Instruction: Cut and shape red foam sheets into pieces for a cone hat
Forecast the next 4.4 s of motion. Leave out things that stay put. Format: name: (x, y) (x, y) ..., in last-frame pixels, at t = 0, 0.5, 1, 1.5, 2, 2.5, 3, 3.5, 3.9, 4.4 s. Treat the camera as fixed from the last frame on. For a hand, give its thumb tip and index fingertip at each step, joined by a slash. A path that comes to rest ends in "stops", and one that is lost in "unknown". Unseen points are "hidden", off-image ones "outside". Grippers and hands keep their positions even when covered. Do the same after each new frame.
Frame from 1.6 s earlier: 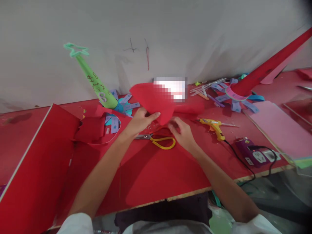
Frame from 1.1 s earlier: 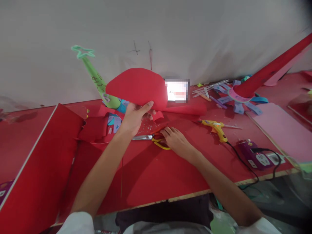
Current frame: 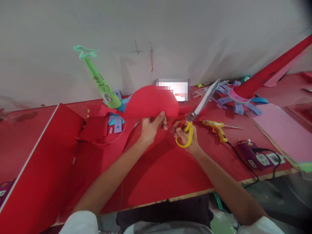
rounded red foam sheet: (152, 103) (166, 114) (170, 109) (162, 115) (161, 115) (158, 114) (162, 110) (165, 117) (167, 120) (169, 127)
yellow-handled scissors: (193, 118) (198, 116) (204, 113) (196, 118) (198, 118) (198, 118) (198, 119) (201, 115) (194, 118) (189, 122)
left hand: (168, 110)/(163, 120) (172, 116)/(169, 128) (150, 104)/(153, 119) (174, 122)/(169, 130) (174, 121)/(168, 130) (175, 123)/(168, 132) (172, 119)/(165, 127) (165, 122)/(163, 119) (159, 109)/(155, 110) (161, 107)/(158, 120)
right hand: (173, 128)/(174, 129) (177, 121)/(182, 127) (180, 119)/(187, 126) (174, 123)/(180, 128) (176, 123)/(180, 128) (176, 124)/(179, 127) (176, 124)/(179, 129) (181, 121)/(181, 123) (173, 124)/(179, 127) (170, 127)/(180, 129)

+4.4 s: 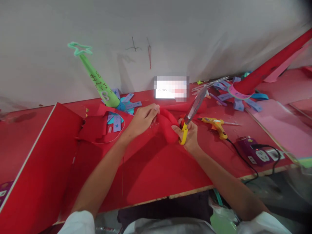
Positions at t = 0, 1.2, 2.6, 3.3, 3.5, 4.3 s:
rounded red foam sheet: (168, 125) (162, 116) (162, 116) (168, 119) (171, 120) (160, 102)
yellow-handled scissors: (188, 120) (203, 111) (204, 112) (201, 113) (199, 113) (196, 115)
left hand: (160, 105)/(157, 118) (144, 108)/(139, 108) (144, 109)/(139, 109) (157, 109)/(158, 105) (167, 119)/(162, 98) (160, 104)/(158, 102)
right hand: (169, 125)/(179, 127) (181, 116)/(186, 121) (181, 116)/(187, 124) (179, 118)/(184, 123) (179, 121)/(183, 121) (176, 120)/(181, 122)

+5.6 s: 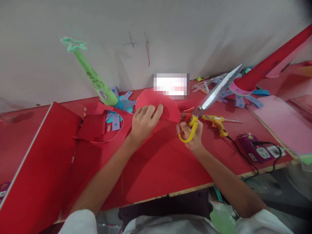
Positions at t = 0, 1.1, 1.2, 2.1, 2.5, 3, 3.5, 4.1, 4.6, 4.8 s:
rounded red foam sheet: (158, 106) (152, 103) (143, 95) (125, 97) (124, 98) (124, 102) stops
yellow-handled scissors: (199, 112) (196, 115) (193, 115) (169, 125) stops
left hand: (155, 112)/(162, 108) (174, 114)/(164, 118) (168, 108)/(158, 116) (154, 99)/(151, 114) (155, 100)/(150, 115) (153, 99)/(151, 116) (155, 100)/(153, 115) stops
right hand: (180, 122)/(181, 120) (175, 121)/(179, 124) (176, 123)/(178, 125) (167, 136)/(164, 138) (165, 138)/(163, 139) (165, 137)/(164, 139) (162, 137)/(163, 139) stops

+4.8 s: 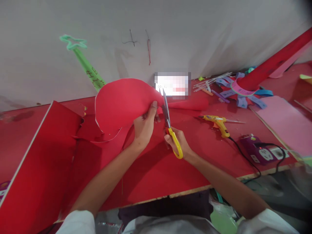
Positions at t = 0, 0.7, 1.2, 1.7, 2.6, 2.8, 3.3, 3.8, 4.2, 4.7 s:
rounded red foam sheet: (126, 103) (124, 97) (120, 89) (122, 84) (130, 85) (131, 85) (137, 91) (161, 106) (165, 104) (159, 106)
yellow-handled scissors: (169, 125) (168, 125) (168, 125) (171, 124) (172, 123) (172, 122) (180, 120) (199, 115) (200, 114) (195, 115)
left hand: (155, 101)/(156, 116) (153, 98)/(152, 114) (152, 95)/(149, 112) (156, 96)/(151, 114) unknown
right hand: (164, 135)/(166, 138) (162, 136)/(167, 139) (161, 137)/(168, 140) (169, 135)/(164, 136) (170, 135)/(167, 137) (169, 134)/(169, 137) (171, 129)/(171, 133) (177, 121)/(182, 130) (178, 119)/(186, 128) (175, 121)/(182, 129)

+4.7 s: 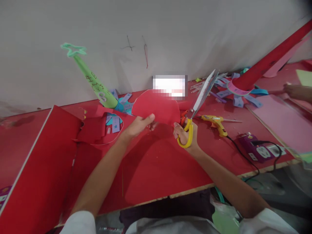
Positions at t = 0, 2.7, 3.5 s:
rounded red foam sheet: (156, 108) (128, 105) (122, 98)
yellow-handled scissors: (192, 115) (169, 126) (167, 125)
left hand: (154, 112)/(154, 124) (151, 103)/(149, 119) (148, 100)/(145, 116)
right hand: (173, 122)/(181, 129) (165, 137)/(167, 140) (163, 136)/(168, 140)

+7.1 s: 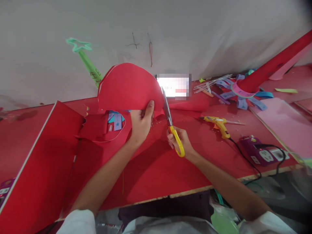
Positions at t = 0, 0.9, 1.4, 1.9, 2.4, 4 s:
rounded red foam sheet: (129, 89) (126, 90) (128, 99) (130, 103) (131, 106) (131, 110)
left hand: (156, 99)/(150, 117) (155, 97)/(149, 114) (154, 99)/(155, 114) (154, 101)/(158, 114) (155, 102)/(159, 115) (154, 104)/(157, 119)
right hand: (168, 134)/(170, 138) (169, 135)/(167, 135) (166, 137)/(163, 138) (169, 137)/(164, 138) (168, 136)/(164, 137) (168, 136)/(167, 138)

